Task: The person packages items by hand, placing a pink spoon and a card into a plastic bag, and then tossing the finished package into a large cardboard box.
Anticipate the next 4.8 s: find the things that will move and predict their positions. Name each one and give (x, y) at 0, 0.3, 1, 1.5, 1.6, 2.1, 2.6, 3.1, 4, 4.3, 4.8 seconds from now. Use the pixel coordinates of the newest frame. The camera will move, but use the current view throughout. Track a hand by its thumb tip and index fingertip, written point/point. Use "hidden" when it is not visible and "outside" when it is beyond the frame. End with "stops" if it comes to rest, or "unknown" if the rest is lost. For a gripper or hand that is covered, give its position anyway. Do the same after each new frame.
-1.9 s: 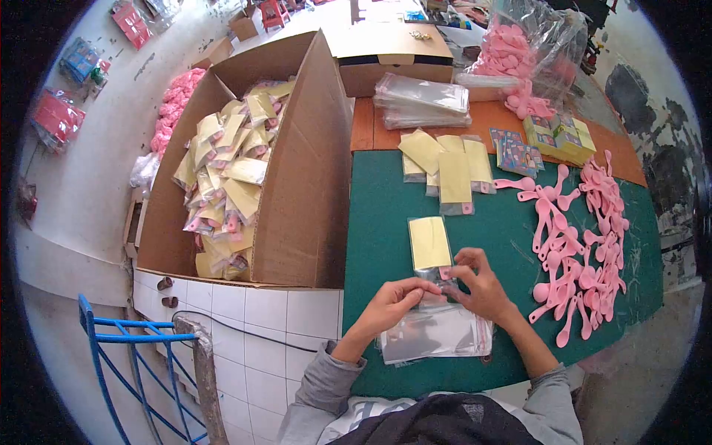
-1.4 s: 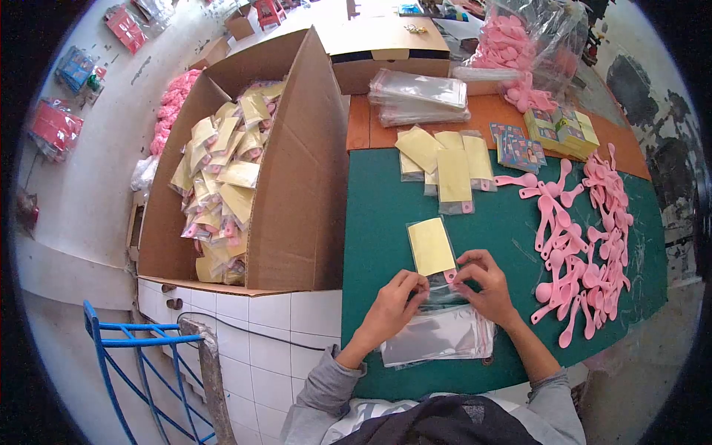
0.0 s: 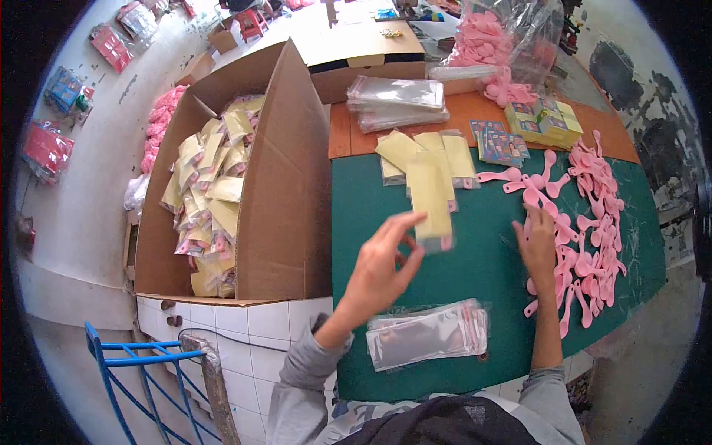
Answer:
clear packet with yellow-backed card and pink spoon: (429, 206) (409, 162) stops
clear plastic bag: hidden (430, 334) (428, 331) (432, 311) (431, 311) (433, 311) (425, 297) (428, 281) (441, 267) (447, 277) (431, 290)
pink plastic spoon: hidden (533, 208) (484, 303) (476, 297) (477, 291) (474, 282) (421, 300) (422, 289) (437, 269) (443, 278) (421, 299)
picture card with yellow back: hidden hidden hidden hidden hidden hidden (507, 149) (505, 147) (482, 254) (469, 271) (445, 274)
left hand: (422, 251)/(422, 215) (444, 271)/(441, 247) (443, 306)/(443, 296) (435, 293)/(431, 286) (433, 294)/(428, 283) (438, 292)/(436, 275) (423, 265)/(424, 246) (415, 256)/(420, 252) (428, 252)/(430, 244) (444, 261)/(443, 250) (437, 269)/(423, 236)
right hand: (517, 226)/(524, 208) (530, 222)/(538, 211) (503, 291)/(496, 282) (480, 277)/(478, 269) (486, 267)/(483, 255) (490, 262)/(508, 253) (491, 256)/(464, 241) (519, 138)/(526, 137) (498, 247)/(496, 240) (486, 264)/(482, 255) (458, 272)/(455, 264)

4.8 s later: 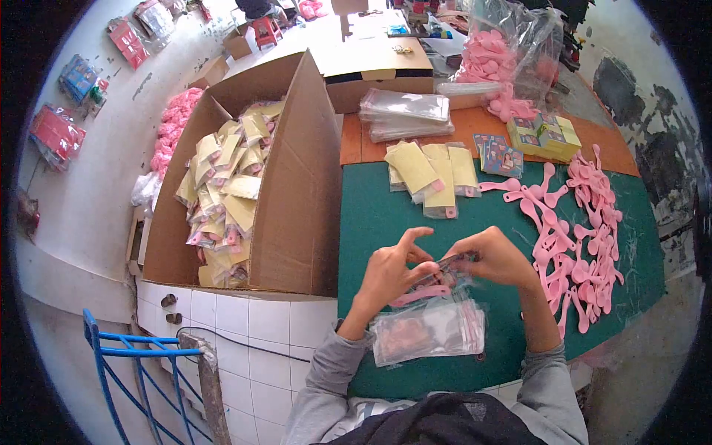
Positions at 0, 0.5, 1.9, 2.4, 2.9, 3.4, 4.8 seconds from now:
clear plastic bag: (432, 283) (436, 260) (410, 253) (411, 264) (409, 260) (412, 262) (432, 200)
pink plastic spoon: (423, 294) (429, 270) hidden (422, 275) (423, 271) (428, 275) hidden
picture card with yellow back: (445, 268) (437, 253) (408, 239) (408, 251) (406, 248) (409, 252) (430, 195)
left hand: (438, 265)/(426, 235) (413, 267)/(404, 228) (397, 289)/(391, 262) (403, 289)/(399, 259) (406, 290)/(419, 284) (409, 300)/(408, 289) (426, 229)/(423, 199)
right hand: (458, 269)/(455, 261) (462, 255)/(467, 252) (412, 308)/(415, 294) (437, 331)/(439, 318) (554, 232)/(560, 208) (434, 290)/(437, 280) (512, 205)/(500, 188)

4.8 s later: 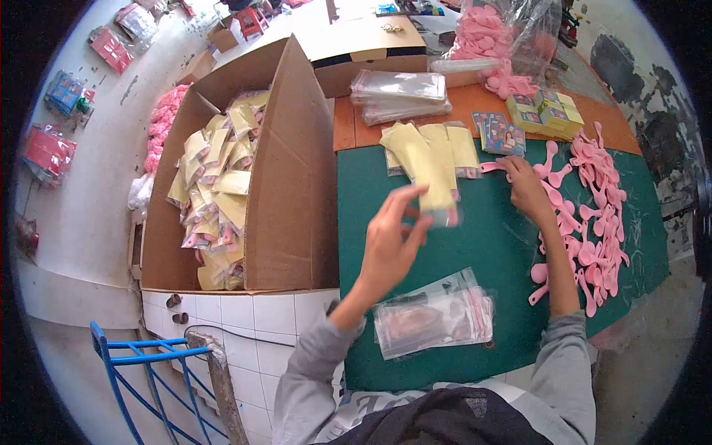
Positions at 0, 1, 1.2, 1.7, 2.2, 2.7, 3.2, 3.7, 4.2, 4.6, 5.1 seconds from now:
clear plastic bag: (434, 187) (449, 132) stops
picture card with yellow back: (432, 181) (447, 129) stops
clear plastic bag: (428, 311) (431, 319) (429, 318) (426, 315) (425, 316) (438, 279) (436, 272) (440, 265) (451, 290) (449, 303) (447, 268)
pink plastic spoon: (498, 166) (499, 274) (481, 290) (486, 274) (470, 285) (442, 276) (433, 276) (439, 271) (444, 286) (447, 296) (442, 260)
picture card with yellow back: hidden hidden hidden hidden hidden (500, 136) (504, 135) (489, 242) (485, 267) (464, 281) (455, 246)
left hand: (429, 218)/(424, 186) (444, 296)/(442, 286) (442, 294)/(440, 287) (439, 289)/(435, 276) (452, 292)/(456, 273) (445, 262)/(457, 261) (432, 255)/(448, 255) (439, 246)/(449, 249) (447, 259)/(454, 254) (456, 273)/(460, 242) (435, 263)/(422, 217)
right hand: (516, 186)/(503, 169) (507, 272)/(514, 251) (491, 284)/(491, 278) (514, 263)/(519, 249) (489, 270)/(502, 254) (478, 271)/(473, 260) (515, 131)/(530, 125) (507, 234)/(510, 220) (513, 256)/(512, 246) (479, 275)/(481, 265) (479, 243)/(486, 234)

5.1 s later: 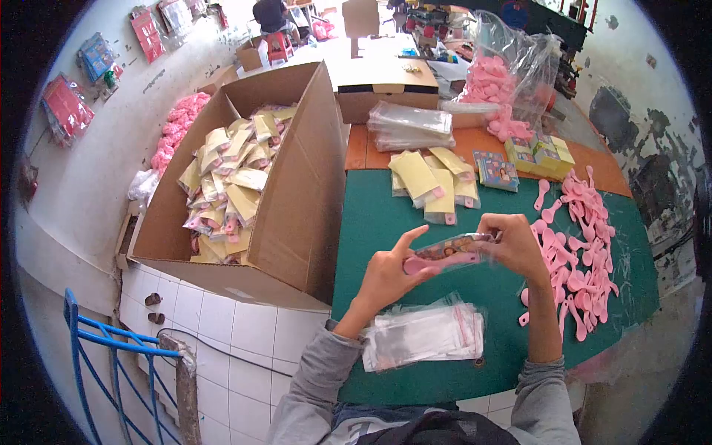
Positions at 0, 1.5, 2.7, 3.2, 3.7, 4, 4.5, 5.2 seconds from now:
clear plastic bag: (447, 254) (420, 261) (423, 264) (431, 262) (426, 257) (424, 256) (424, 256) (437, 208)
picture card with yellow back: (453, 246) (421, 247) (421, 247) (428, 250) (424, 251) (423, 249) (422, 251) (435, 205)
left hand: (432, 269)/(423, 224) (410, 291)/(402, 256) (412, 285)/(427, 285) (420, 288)/(418, 281) (421, 280)/(415, 282) (421, 277)/(415, 280) (420, 278)/(410, 264) (447, 284)/(438, 268)
right hand: (474, 249)/(481, 243) (421, 301)/(425, 290) (455, 282)/(457, 269) (460, 277)/(462, 271) (453, 267)/(453, 270) (450, 267)/(449, 270) (448, 267)/(452, 264) (526, 243)/(520, 229)

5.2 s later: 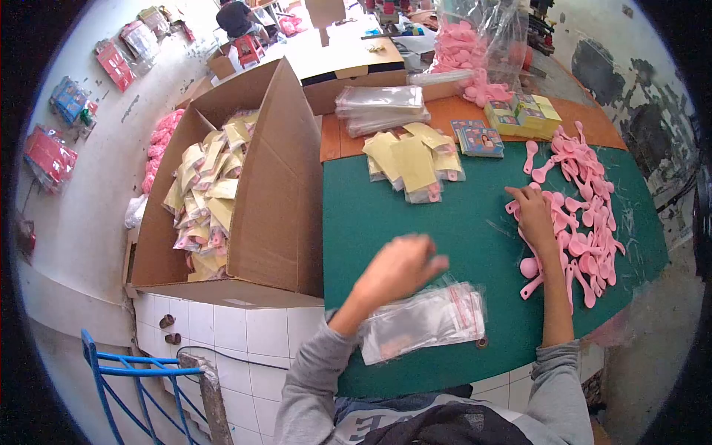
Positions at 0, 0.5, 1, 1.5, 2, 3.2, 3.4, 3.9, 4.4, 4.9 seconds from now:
clear plastic bag: (421, 320) (423, 291) (427, 290) (424, 292) (427, 289) (407, 227) (410, 228) (415, 229) (424, 250) (440, 221)
pink plastic spoon: (521, 204) (504, 205) (474, 238) (463, 245) (444, 269) (402, 240) (406, 240) (411, 241) (417, 265) (431, 230)
picture card with yellow back: hidden hidden hidden hidden (480, 144) (466, 149) (460, 191) (464, 195) (430, 242) (440, 216)
left hand: (435, 267)/(424, 250) (434, 268)/(431, 258) (437, 270)/(433, 256) (435, 267)/(431, 248) (441, 257)/(441, 239) (422, 195)/(428, 203) (425, 196)/(430, 206) (433, 205)/(435, 211) (460, 218)/(441, 176) (418, 239)/(424, 194)
right hand: (519, 210)/(511, 196) (521, 197)/(522, 192) (496, 224)/(493, 216) (488, 231)/(482, 222) (464, 239)/(454, 222) (484, 141)/(484, 134) (481, 178)/(479, 168) (482, 188)/(482, 177) (461, 226)/(460, 219) (472, 220)/(471, 212)

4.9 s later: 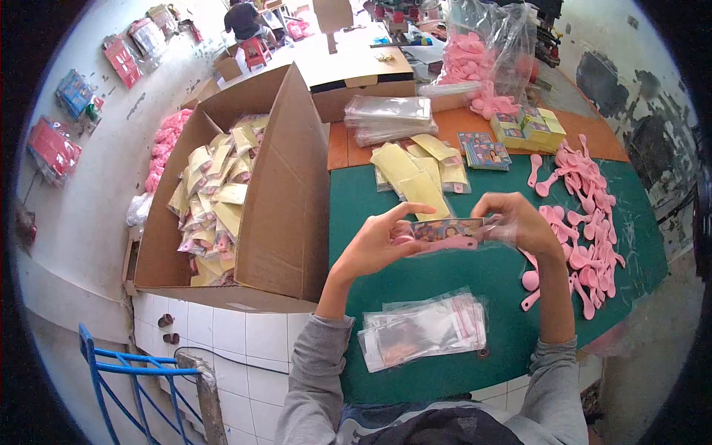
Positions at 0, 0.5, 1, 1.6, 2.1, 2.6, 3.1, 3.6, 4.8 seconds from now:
clear plastic bag: (447, 235) (438, 250) (403, 268) (402, 271) (403, 271) stops
pink plastic spoon: (438, 244) (439, 259) hidden hidden (417, 282) (421, 281) (422, 282) (423, 285) (425, 289)
picture card with yellow back: (447, 230) (439, 243) (399, 256) (398, 257) (398, 258) (402, 259) stops
left hand: (424, 251)/(432, 208) (406, 261)/(384, 217) (400, 303)/(377, 269) (395, 309)/(381, 279) (398, 309)/(393, 279) (404, 312)/(413, 296) (396, 305)/(395, 296) (400, 308)/(395, 300) (403, 305)/(394, 284)
right hand: (477, 234)/(477, 226) (465, 240)/(468, 239) (423, 320)/(416, 299) (413, 323)/(411, 313) (507, 246)/(502, 237) (438, 301)/(436, 278) (441, 297)/(443, 286) (432, 301)/(435, 290) (429, 285)/(429, 273)

